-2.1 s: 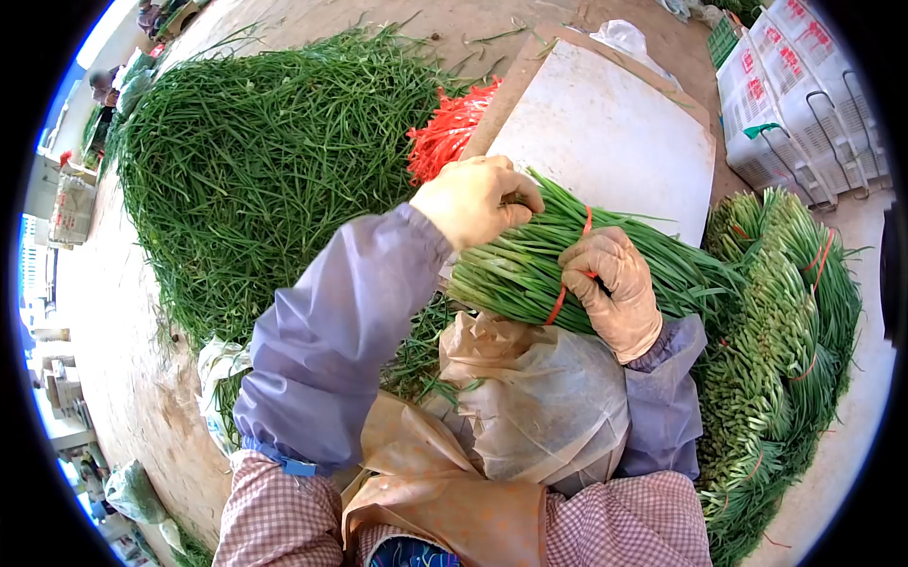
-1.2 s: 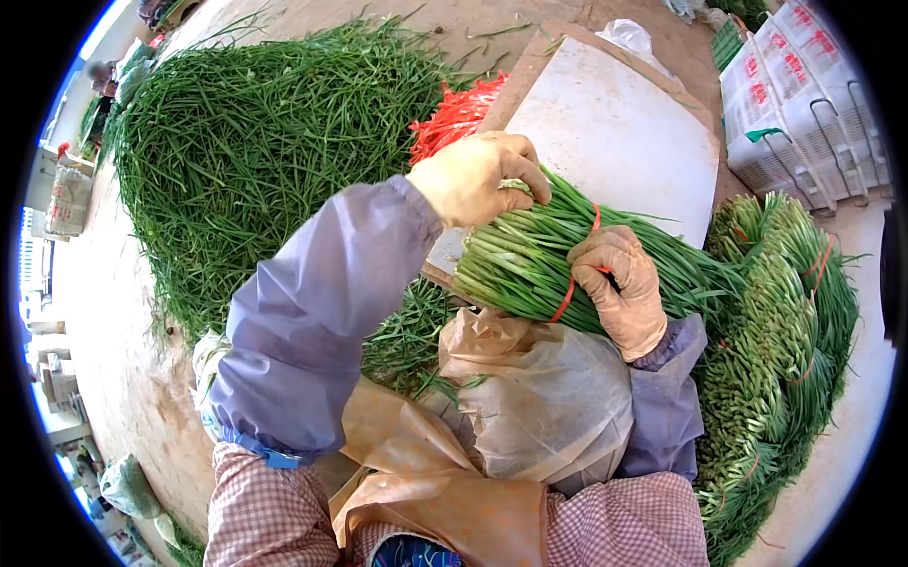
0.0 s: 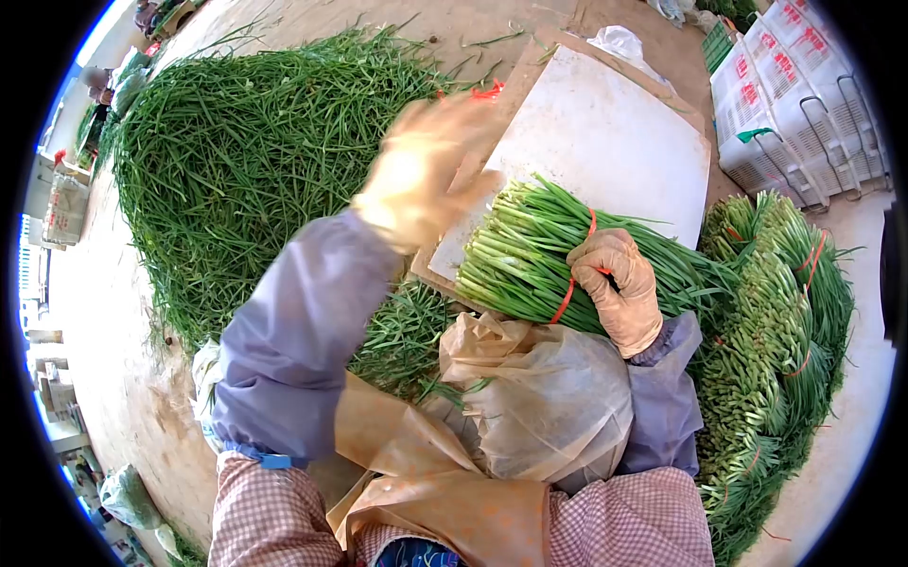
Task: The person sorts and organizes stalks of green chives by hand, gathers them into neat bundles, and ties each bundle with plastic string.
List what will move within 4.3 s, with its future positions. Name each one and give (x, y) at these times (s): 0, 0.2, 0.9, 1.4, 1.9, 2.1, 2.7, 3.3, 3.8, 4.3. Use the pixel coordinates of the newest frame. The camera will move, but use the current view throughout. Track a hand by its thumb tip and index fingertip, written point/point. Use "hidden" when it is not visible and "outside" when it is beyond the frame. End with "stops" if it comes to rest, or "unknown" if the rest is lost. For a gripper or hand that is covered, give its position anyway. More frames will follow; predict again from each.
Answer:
tied bundle of green chives: (582, 264) (583, 265) (583, 264) (584, 263) (582, 267) (581, 266) (585, 265) (584, 269) (593, 274) (610, 247)
red plastic string: (573, 281) (575, 283) (576, 281) (577, 280) (576, 282) (576, 282) (582, 281) (577, 281) (590, 281) (614, 263)
left hand: (485, 173)/(500, 120) (553, 169)/(553, 149) (523, 185)/(515, 184) (360, 142)/(374, 140) (560, 189)/(574, 158) (542, 187)/(530, 181) (520, 195)/(516, 194) (559, 204)/(578, 206) (569, 285)/(598, 223) (566, 278)/(582, 209)
right hand: (574, 273)/(585, 272) (575, 277)/(584, 274) (575, 275)/(586, 271) (575, 274)/(586, 270) (579, 275)/(586, 274) (578, 275)/(586, 273) (584, 274)/(593, 272) (579, 276)/(587, 272) (598, 265)/(606, 265) (658, 248)/(641, 273)

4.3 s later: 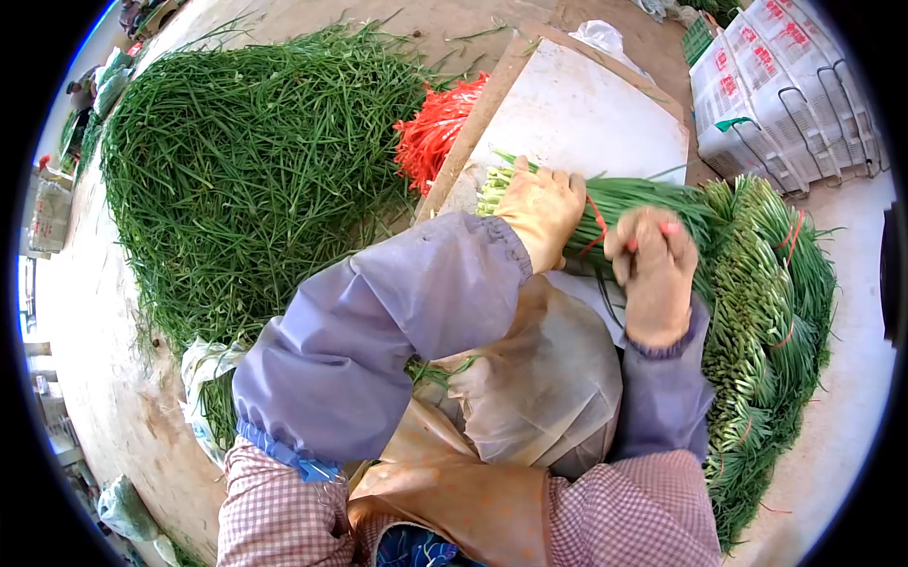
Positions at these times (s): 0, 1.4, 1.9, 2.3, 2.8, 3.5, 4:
tied bundle of green chives: (596, 220) (650, 108) (597, 221) (617, 196) (605, 197) (259, 436) (267, 446)
red plastic string: (602, 231) hidden (562, 263) (577, 219) (563, 237) (270, 495) (313, 536)
left hand: (554, 254)/(567, 188) (565, 217)/(509, 120) (539, 251)/(561, 151) (537, 210)/(552, 142) (516, 227)/(513, 174) (255, 526)/(230, 477) (285, 532)/(246, 495)
right hand: (641, 215)/(627, 239) (556, 219)/(557, 194) (586, 296)/(588, 292) (599, 234)/(586, 270) (559, 349)/(563, 324) (360, 345)/(346, 338) (263, 514)/(240, 508)

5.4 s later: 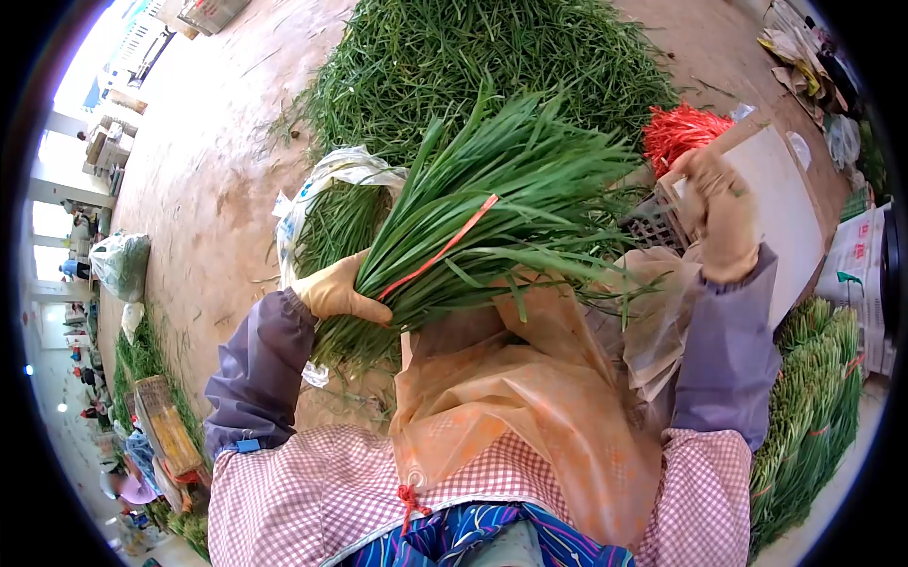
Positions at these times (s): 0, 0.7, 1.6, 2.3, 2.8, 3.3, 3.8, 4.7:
tied bundle of green chives: (461, 227) (459, 226) (468, 216) (482, 245) (468, 250) (465, 252) (465, 252) (493, 246)
red plastic string: (430, 261) (431, 253) (435, 251) hidden hidden (366, 253) (369, 264) (372, 257)
left hand: (393, 324)/(410, 256) (389, 317)/(410, 260) (392, 319)/(408, 256) (401, 305)/(430, 245) (403, 309)/(426, 251) (423, 315)/(447, 281) (454, 332)/(458, 294) (437, 328)/(443, 310)
right hand: (692, 153)/(678, 173) (610, 212)/(596, 230) (551, 233)/(547, 246) (695, 165)/(687, 132) (535, 234)/(545, 227) (599, 219)/(605, 187) (734, 157)/(730, 161) (466, 277)/(433, 187)

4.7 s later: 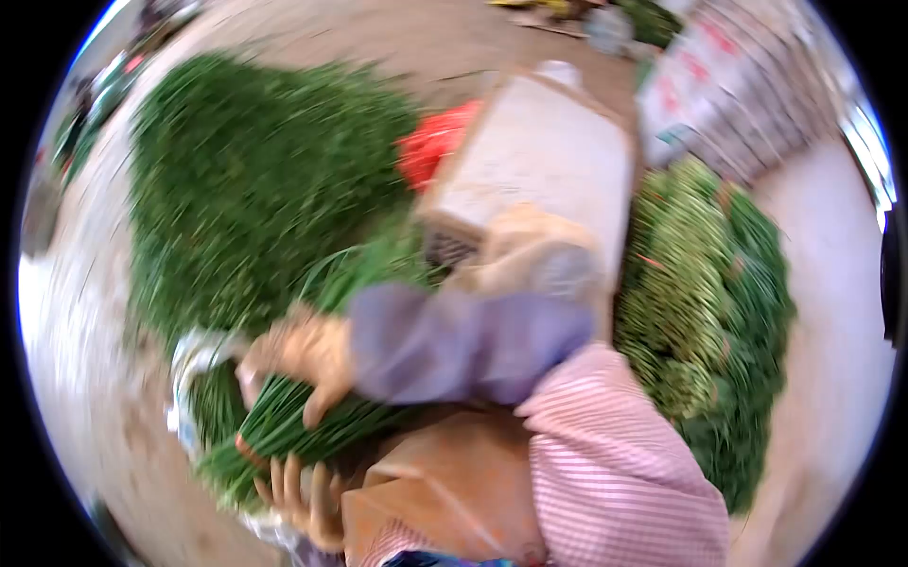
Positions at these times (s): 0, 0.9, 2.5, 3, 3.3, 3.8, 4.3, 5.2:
tied bundle of green chives: (319, 383) (450, 272) (749, 233) hidden hidden hidden hidden hidden
red plastic string: (247, 449) (366, 109) hidden hidden hidden hidden hidden hidden
red plastic string: hidden hidden hidden hidden hidden hidden (416, 105) (435, 149)
clear plastic bag of chives: (213, 404) (213, 404) (213, 404) (213, 404) (213, 404) (213, 404) (213, 404) (228, 421)
left hand: (328, 468)/(320, 454) (238, 225)/(381, 115) (458, 276)/(438, 257) (308, 364)/(294, 322) (199, 384)/(189, 371) (209, 398)/(216, 388) (263, 414)/(263, 407) (289, 421)/(288, 415)
right hand: (318, 419)/(249, 366) (512, 416)/(496, 196) (754, 240)/(773, 232) (459, 136)/(461, 134) (430, 142)/(431, 135) (429, 143)/(428, 138) (428, 121)/(435, 120) (465, 86)/(465, 51)

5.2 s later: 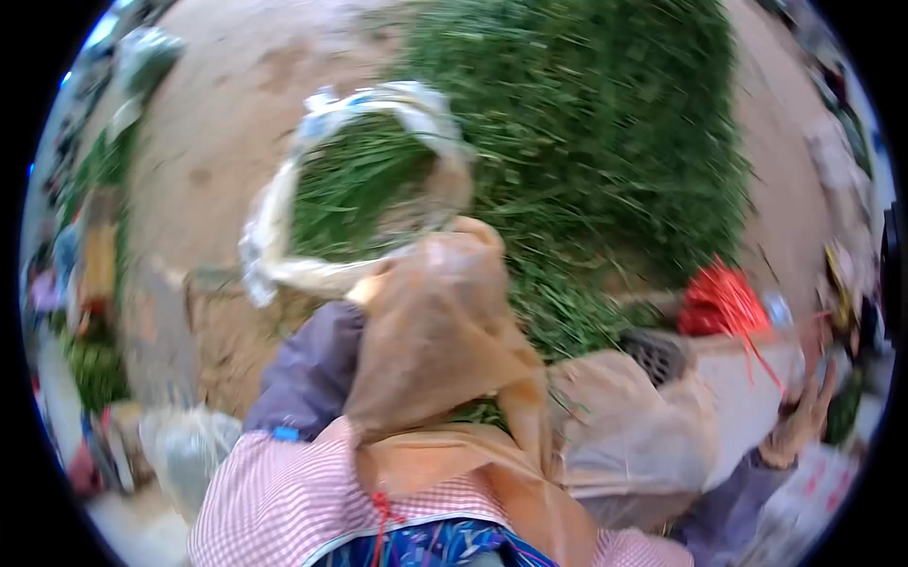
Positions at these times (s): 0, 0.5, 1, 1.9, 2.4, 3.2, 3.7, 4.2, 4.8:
loose bunch of green chives: hidden hidden (345, 145) (371, 151) (383, 153) (384, 198) (394, 214) (379, 196) (599, 170)
clear plastic bag of chives: (362, 191) (372, 190) (347, 172) (367, 169) (363, 171) (363, 171) (363, 171) (363, 171) (312, 255)
left hand: (409, 274)/(411, 264) (384, 252)/(386, 244) (383, 168)/(373, 138) (389, 161)/(390, 128) (384, 177)/(377, 143) (410, 173)/(412, 147) (402, 194)/(397, 153) (372, 184)/(367, 152) (295, 242)/(271, 215)
right hand: (809, 376)/(829, 356) (745, 428)/(755, 431) (460, 194)/(455, 182) (460, 132)/(459, 138) (379, 163)/(402, 152) (409, 199)/(421, 193) (400, 202)/(410, 205) (413, 193)/(422, 185) (705, 173)/(703, 160)

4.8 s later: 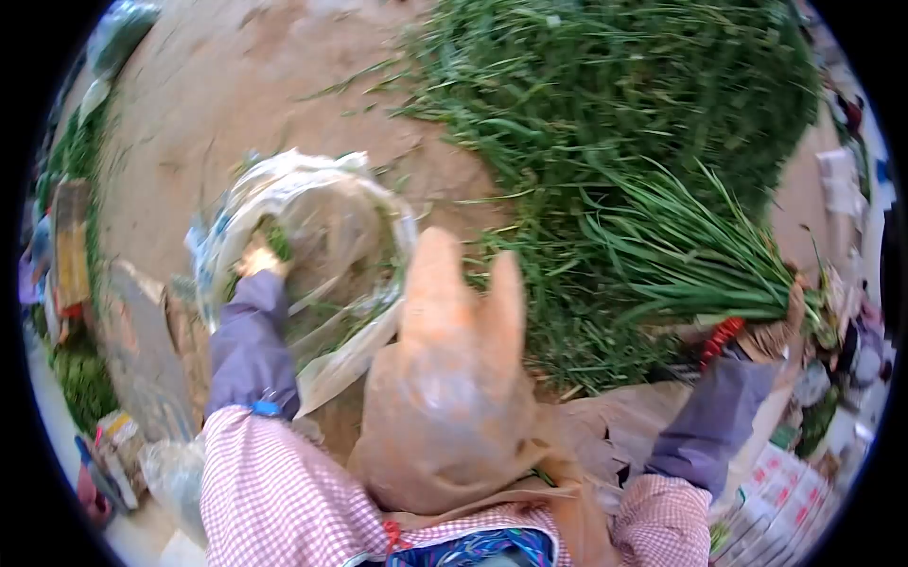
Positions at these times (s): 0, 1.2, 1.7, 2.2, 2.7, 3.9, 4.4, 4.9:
loose bunch of green chives: (709, 269) (607, 526) (525, 468) (499, 374) (608, 425) (473, 490) (458, 412) (450, 409)
clear plastic bag of chives: (312, 276) (266, 207) stops
left hand: (290, 263)/(257, 230) outside/(637, 484) (587, 452)/(558, 429) (563, 401)/(526, 347) (575, 505)/(583, 464) (391, 562)/(392, 489) (367, 536)/(357, 459) (368, 530)/(372, 468)
right hand: (795, 295)/(797, 279) (716, 423)/(688, 393) (612, 401)/(562, 387) (528, 319)/(509, 306) (636, 421)/(627, 391) (504, 515)/(532, 476) (780, 373)/(760, 355) (601, 477)/(619, 480)

